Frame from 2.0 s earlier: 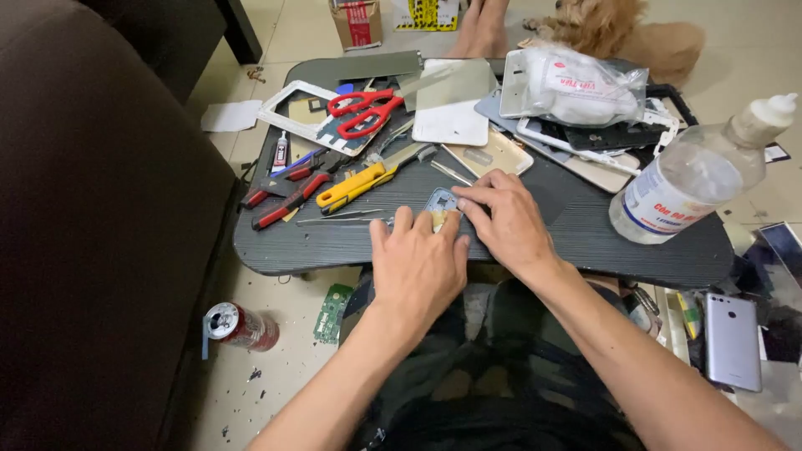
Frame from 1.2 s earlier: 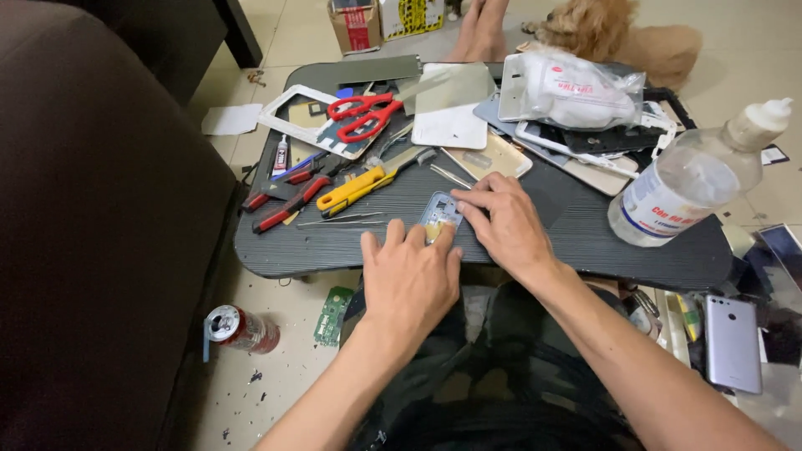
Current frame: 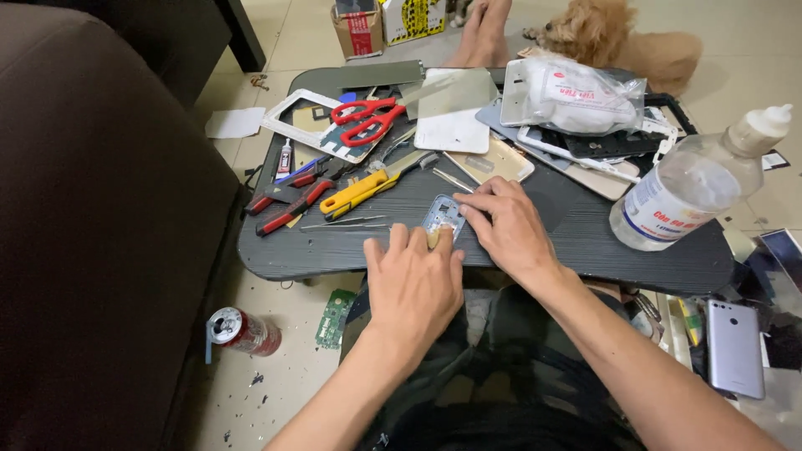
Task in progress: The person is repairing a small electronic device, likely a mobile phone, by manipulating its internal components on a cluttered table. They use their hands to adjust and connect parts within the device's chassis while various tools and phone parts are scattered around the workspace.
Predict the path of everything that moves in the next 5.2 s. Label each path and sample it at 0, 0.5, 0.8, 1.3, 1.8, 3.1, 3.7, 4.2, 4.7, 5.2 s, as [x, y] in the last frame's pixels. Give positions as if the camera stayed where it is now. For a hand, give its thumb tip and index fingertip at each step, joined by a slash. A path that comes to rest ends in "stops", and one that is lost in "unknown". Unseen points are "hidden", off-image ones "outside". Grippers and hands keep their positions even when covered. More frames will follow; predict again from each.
small blue-grey phone chassis: [440, 222] [442, 221] [441, 220] [439, 224] [440, 222] [439, 226] [443, 249] [450, 225] [456, 228] [453, 233]
small yellowish cleaning pad: [434, 238] [435, 229] [431, 231] [423, 247] [429, 233] [420, 253] [410, 239] [402, 227] hidden hidden
left hand: [458, 250]/[444, 229] [461, 243]/[447, 222] [457, 245]/[446, 225] [447, 267]/[437, 240] [458, 249]/[442, 227] [421, 272]/[435, 247] [406, 239]/[408, 230] [416, 226]/[416, 212] [446, 229]/[445, 224] [445, 238]/[445, 233]
right hand: [464, 209]/[454, 201] [465, 210]/[453, 201] [465, 211]/[455, 200] [466, 209]/[454, 199] [464, 210]/[454, 199] [466, 212]/[459, 200] [461, 266]/[443, 251] [456, 226]/[467, 205] [445, 253]/[462, 212] [444, 264]/[463, 211]

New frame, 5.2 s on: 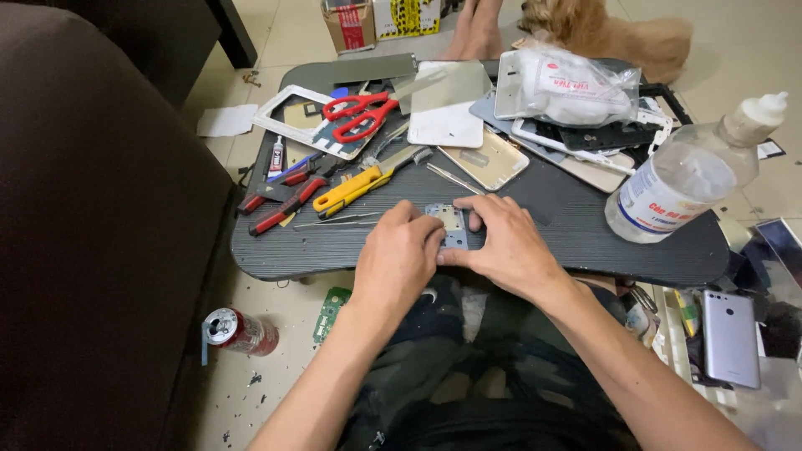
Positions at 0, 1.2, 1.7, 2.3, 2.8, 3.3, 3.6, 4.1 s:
small yellowish cleaning pad: hidden hidden [431, 223] [436, 222] [433, 221] [437, 210] [438, 208] [453, 225]
left hand: [439, 234]/[440, 228] [439, 251]/[435, 224] [423, 229]/[424, 210] [425, 220]/[427, 204] [444, 246]/[435, 225] [456, 231]/[439, 211] [456, 227]/[443, 207] [466, 238]/[455, 227]
right hand: [439, 260]/[458, 205] [436, 261]/[454, 204] [432, 257]/[455, 204] [431, 259]/[455, 204] [442, 255]/[452, 206] [444, 249]/[451, 217] [446, 250]/[451, 208] [465, 249]/[456, 199]

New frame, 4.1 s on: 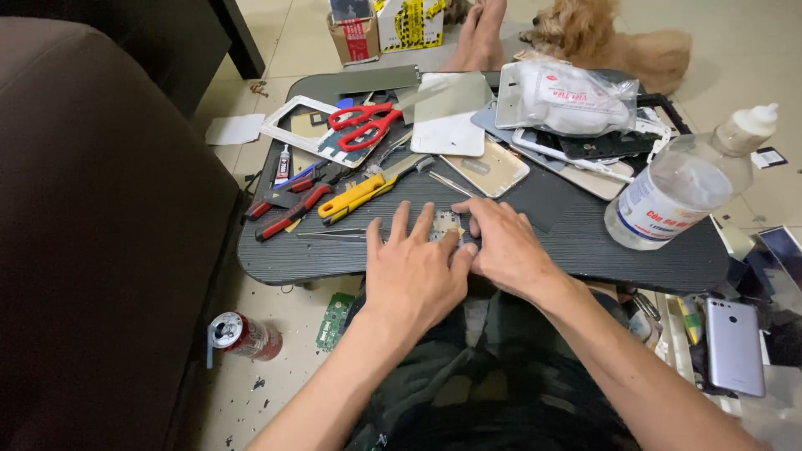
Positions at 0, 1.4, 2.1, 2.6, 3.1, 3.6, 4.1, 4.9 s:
small yellowish cleaning pad: [455, 233] [425, 223] [413, 219] [419, 221] [420, 222] hidden hidden hidden
left hand: [468, 246]/[456, 235] [436, 228]/[420, 222] [429, 240]/[415, 231] [417, 243]/[417, 217] [412, 237]/[417, 230] [412, 228]/[417, 223] [411, 223]/[416, 212] [415, 225]/[417, 213]
right hand: [467, 258]/[458, 208] [467, 231]/[461, 230] [439, 245]/[437, 215] stops

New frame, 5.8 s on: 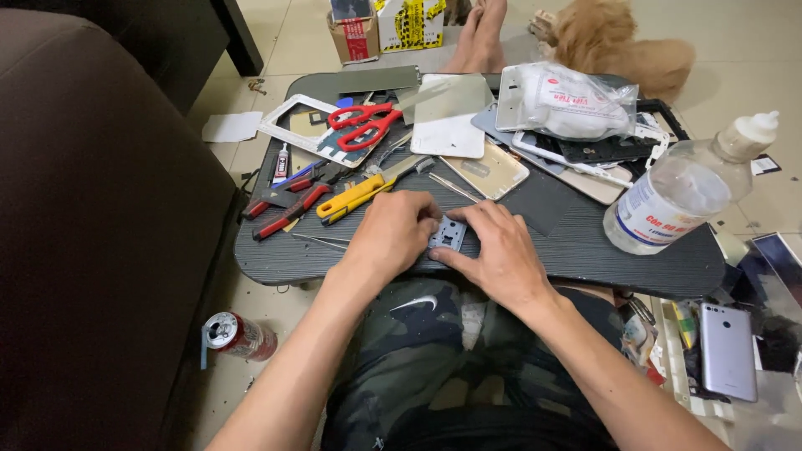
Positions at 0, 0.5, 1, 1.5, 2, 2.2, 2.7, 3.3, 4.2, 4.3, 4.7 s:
small blue-grey phone chassis: [444, 234] [453, 234] [473, 246] [504, 262] [505, 265] [503, 265] [500, 264] [492, 258] [424, 216] stops
left hand: [429, 224]/[436, 221] [431, 220]/[432, 219] [450, 228]/[449, 227] [479, 240]/[476, 240] [480, 243]/[479, 242] [479, 244]/[478, 242] [478, 242]/[475, 243] [467, 237]/[465, 237] [397, 205]/[399, 195] stops
right hand: [435, 254]/[449, 217] [447, 256]/[460, 219] [474, 267]/[486, 229] [496, 290]/[517, 250] [497, 292]/[518, 250] [495, 292]/[516, 251] [494, 289]/[515, 249] [483, 283]/[502, 241] [430, 237]/[432, 193] stops

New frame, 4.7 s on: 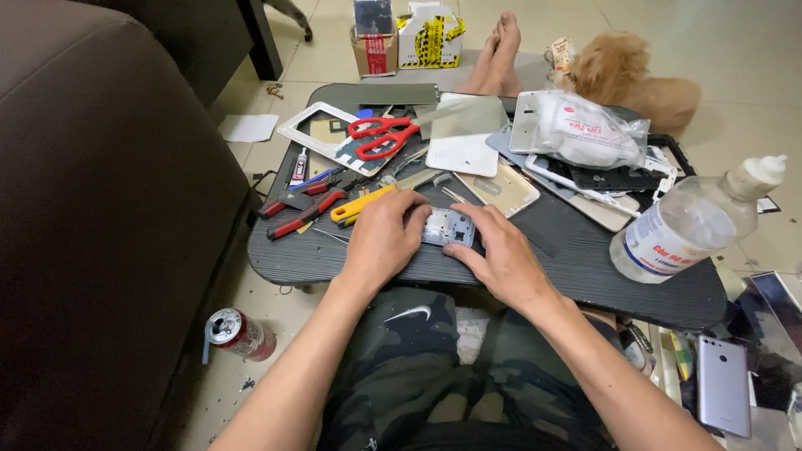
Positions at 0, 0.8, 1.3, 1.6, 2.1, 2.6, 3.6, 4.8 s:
left hand: [422, 212]/[426, 205] [424, 213]/[423, 206] [426, 213]/[423, 207] [425, 214]/[422, 208] [430, 217]/[426, 212] [430, 213]/[425, 209] [443, 224]/[438, 222] [437, 225]/[428, 223]

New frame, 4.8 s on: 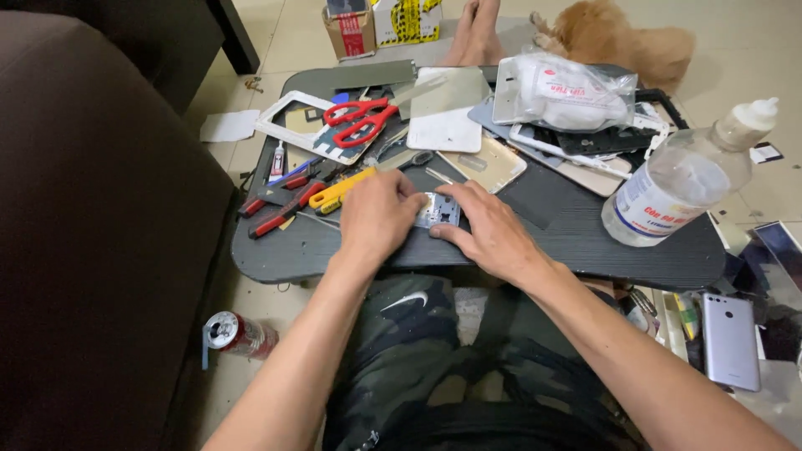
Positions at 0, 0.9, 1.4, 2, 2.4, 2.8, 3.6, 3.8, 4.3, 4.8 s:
small blue-grey phone chassis: [435, 210] [431, 209] [431, 207] [444, 203] [461, 202] [458, 209] [456, 212] [452, 214] [458, 230] [464, 222]
small yellowish cleaning pad: hidden [423, 223] [420, 217] [444, 210] [449, 205] [438, 219] [437, 222] [431, 221] [415, 218] [428, 222]
left hand: [419, 205]/[411, 205] [415, 217]/[409, 216] [410, 213]/[405, 211] [412, 188]/[410, 185] [420, 200]/[416, 197] [428, 207]/[427, 198] [431, 222]/[435, 212] [429, 224]/[432, 217] [408, 211]/[417, 194] [420, 220]/[421, 211]
right hand: [436, 228]/[437, 189] [435, 229]/[436, 188] [434, 231]/[437, 189] [451, 209]/[450, 183] [470, 194]/[480, 197] [468, 208]/[484, 219] [474, 227]/[440, 185] [470, 228]/[435, 192] [451, 227]/[466, 212] [455, 251]/[457, 233]

